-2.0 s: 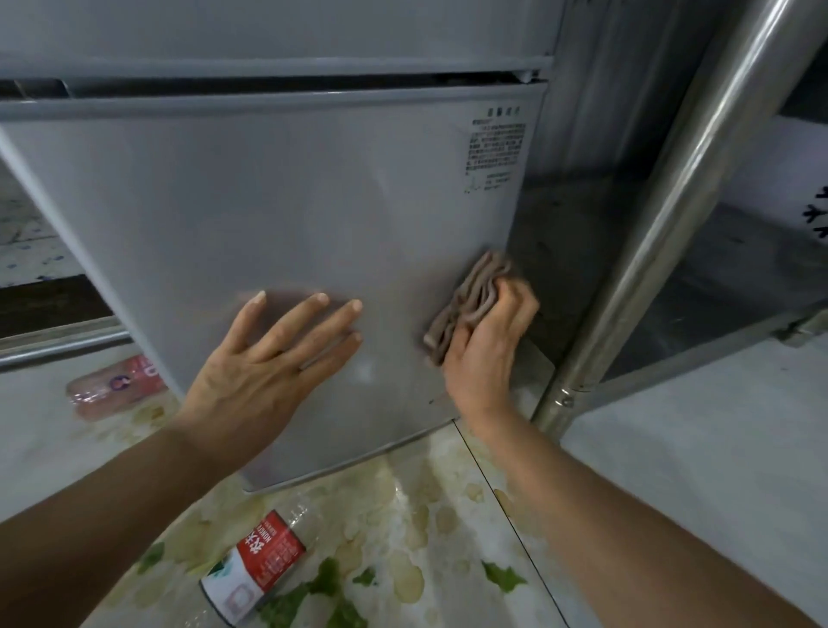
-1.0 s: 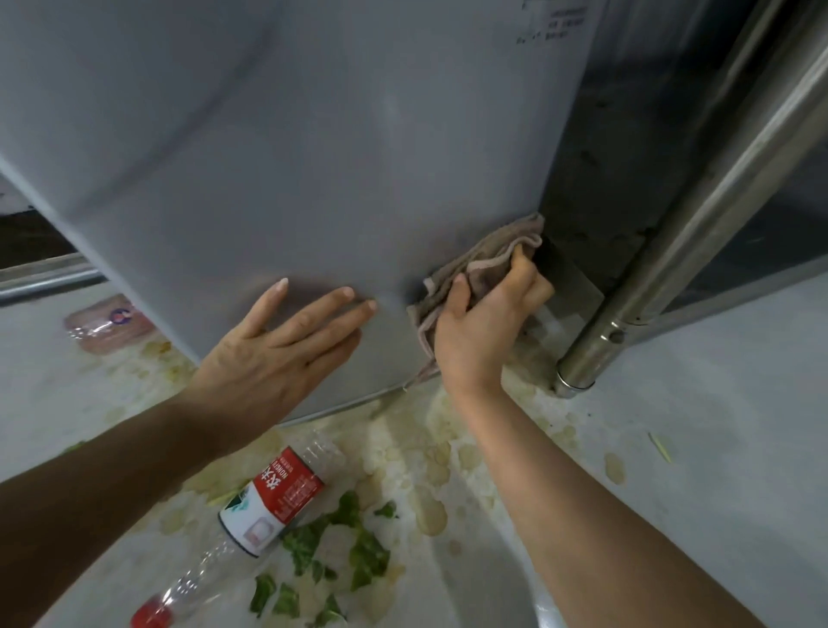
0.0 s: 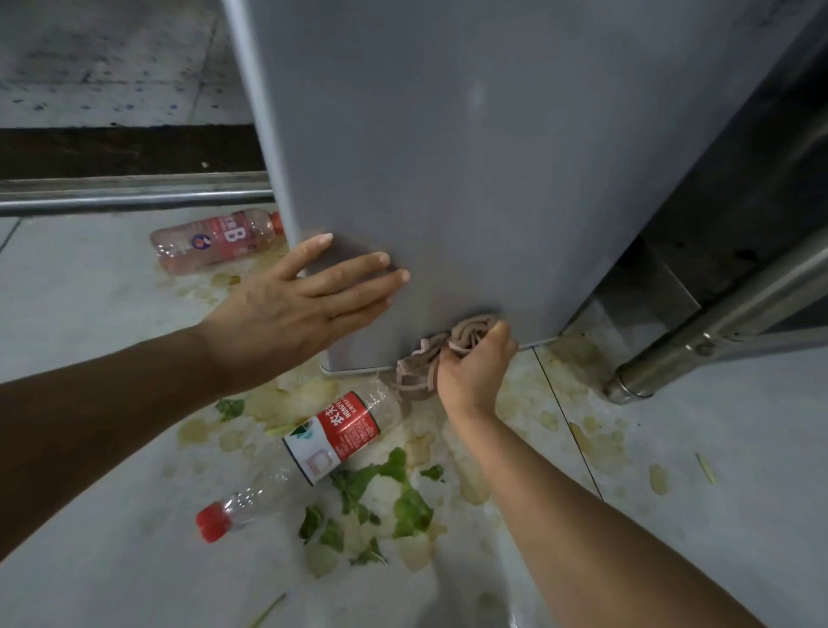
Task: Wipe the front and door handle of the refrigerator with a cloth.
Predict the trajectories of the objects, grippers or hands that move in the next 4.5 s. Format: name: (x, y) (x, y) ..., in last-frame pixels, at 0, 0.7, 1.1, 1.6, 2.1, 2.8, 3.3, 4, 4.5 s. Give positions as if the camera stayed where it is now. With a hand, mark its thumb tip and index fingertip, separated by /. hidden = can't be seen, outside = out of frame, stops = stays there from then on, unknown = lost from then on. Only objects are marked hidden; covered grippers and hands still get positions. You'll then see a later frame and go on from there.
brown cleaning cloth: (442, 352) (406, 347) (449, 326) (463, 389) (417, 387) (346, 323) (421, 356) (411, 362) (443, 355)
clear water bottle with red-and-white label and red cap: (305, 458) (305, 458) (305, 458) (312, 473) (266, 497) stops
left hand: (311, 307)/(390, 282) (274, 340)/(333, 303) (342, 445)/(344, 364) (320, 483)/(334, 410) (298, 511)/(308, 420) (254, 398)/(241, 360) (265, 389)/(265, 354) (330, 337)/(314, 324) (345, 379)/(338, 357)
right hand: (460, 353)/(477, 332) (416, 347)/(426, 330) (457, 322)/(471, 294) (468, 376)/(474, 350) (428, 378)/(425, 350) (327, 357)/(308, 335) (424, 387)/(408, 377) (415, 386)/(372, 370) (452, 377)/(424, 369)

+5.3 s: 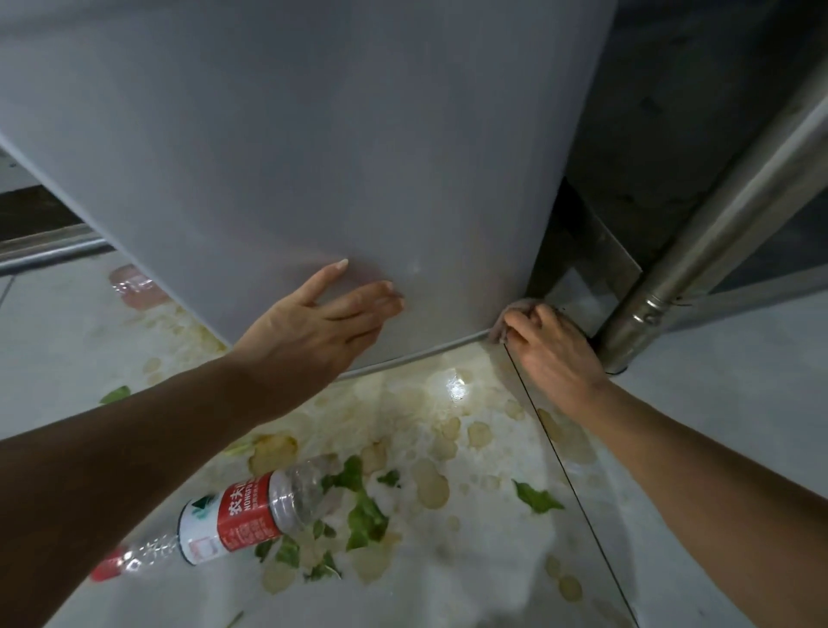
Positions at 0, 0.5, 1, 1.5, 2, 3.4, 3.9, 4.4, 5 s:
brown cleaning cloth: (515, 319) (507, 330) (527, 254) outside outside hidden hidden hidden hidden
left hand: (329, 337)/(374, 313) (435, 271)/(461, 252) (452, 249)/(462, 240) outside unknown
right hand: (534, 354)/(522, 333) (506, 329)/(523, 279) (546, 250)/(539, 210) outside outside unknown

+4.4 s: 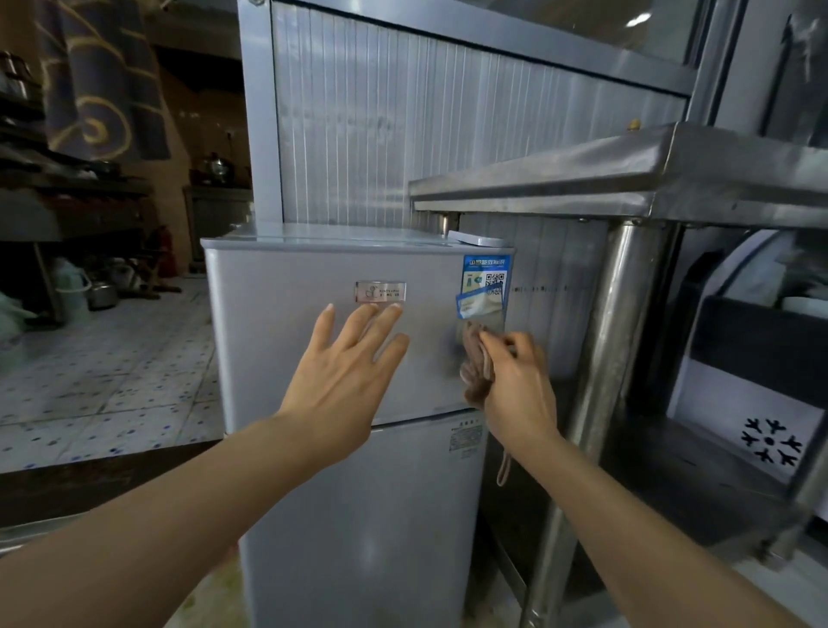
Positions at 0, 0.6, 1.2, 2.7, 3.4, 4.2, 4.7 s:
brown cleaning cloth: (477, 365) (515, 381) (519, 388) (484, 284) (487, 383) (355, 509) (197, 583)
left hand: (367, 392)/(403, 326) (465, 332)/(475, 279) (453, 338)/(471, 299) (374, 319)/(422, 275) (327, 378)/(383, 324) (267, 494)/(313, 428) (105, 574)/(138, 490)
right hand: (489, 377)/(478, 332) (515, 374)/(527, 340) (512, 390)/(529, 348) (491, 293)/(508, 248) (492, 361)/(496, 349) (362, 523)/(359, 484) (211, 582)/(205, 556)

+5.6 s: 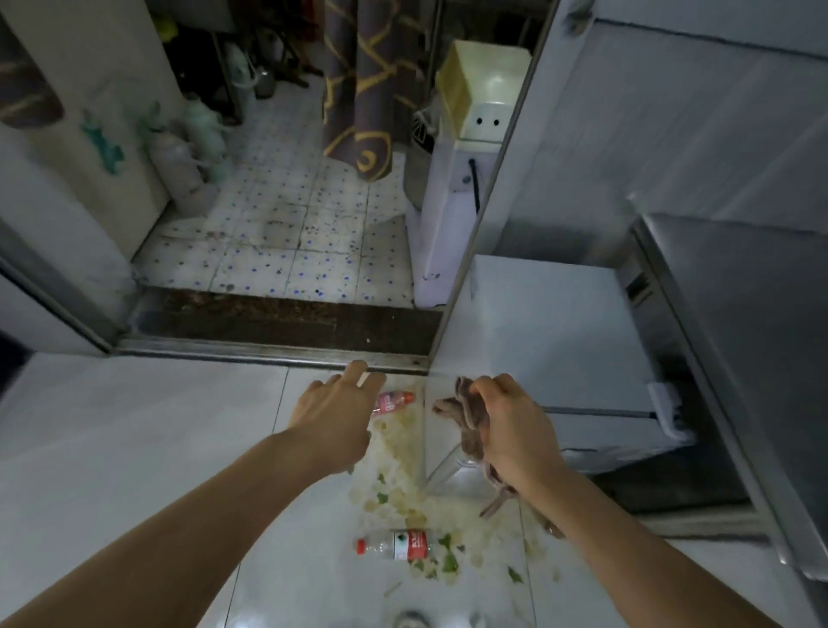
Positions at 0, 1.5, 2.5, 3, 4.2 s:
brown cleaning cloth: (467, 417) (485, 363) (491, 413) (493, 418) (471, 353)
left hand: (370, 425)/(386, 364) (428, 300)/(461, 309) (457, 349)/(489, 345) (475, 353)/(491, 342) (467, 288)/(479, 269)
right hand: (473, 423)/(469, 392) (490, 367)/(508, 358) (476, 419)/(498, 410) (482, 426)/(496, 412) (464, 365)/(472, 341)

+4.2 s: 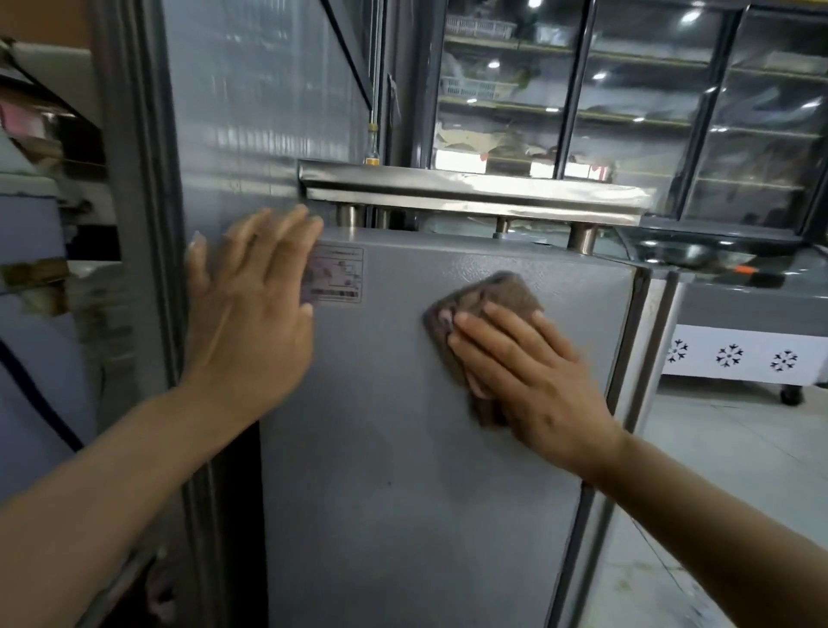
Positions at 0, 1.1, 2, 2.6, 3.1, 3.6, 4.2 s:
brown cleaning cloth: (481, 334) (339, 388) (348, 413) (414, 491) (500, 501) (603, 369) (593, 470)
left hand: (300, 314)/(309, 228) (246, 353)/(241, 255) (253, 452)/(245, 361) (288, 469)/(284, 375) (362, 488)/(394, 398) (442, 509)/(482, 417) (436, 560)/(480, 472)
right hand: (486, 374)/(455, 325) (354, 437)/(308, 391) (363, 460)/(320, 418) (447, 542)/(399, 497) (509, 555)/(471, 507) (595, 402)/(598, 342) (621, 474)/(616, 417)

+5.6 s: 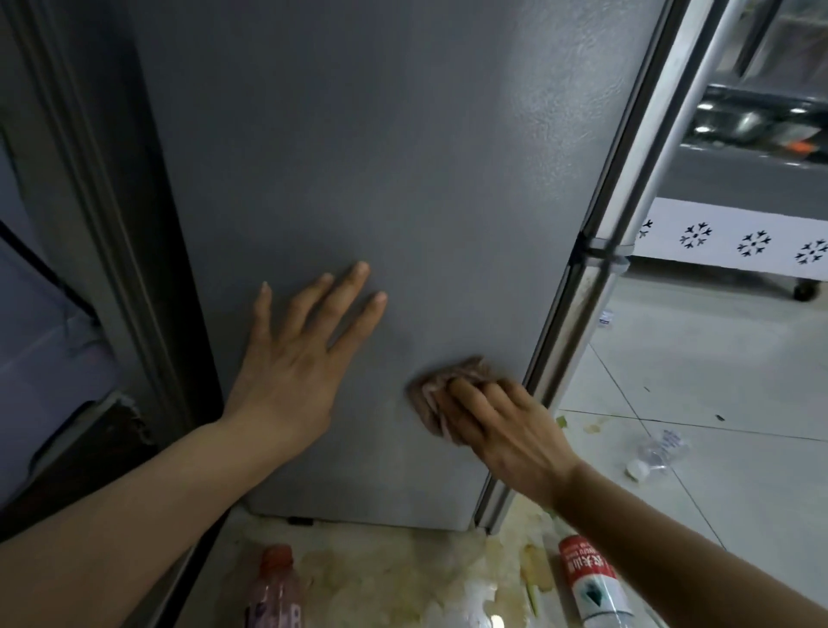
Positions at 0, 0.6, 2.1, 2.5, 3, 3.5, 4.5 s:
brown cleaning cloth: (449, 395) (367, 396) (207, 239) (249, 401) (324, 368) (420, 323) (478, 486)
left hand: (313, 385)/(371, 291) (248, 395)/(285, 287) (175, 432)/(154, 353) (158, 459)/(147, 376) (236, 462)/(249, 376) (293, 462)/(324, 373) (341, 465)/(391, 402)
right hand: (467, 424)/(440, 383) (388, 416)/(345, 392) (217, 278)/(190, 252) (293, 435)/(254, 414) (345, 409)/(311, 384) (434, 353)/(407, 318) (516, 524)/(485, 512)

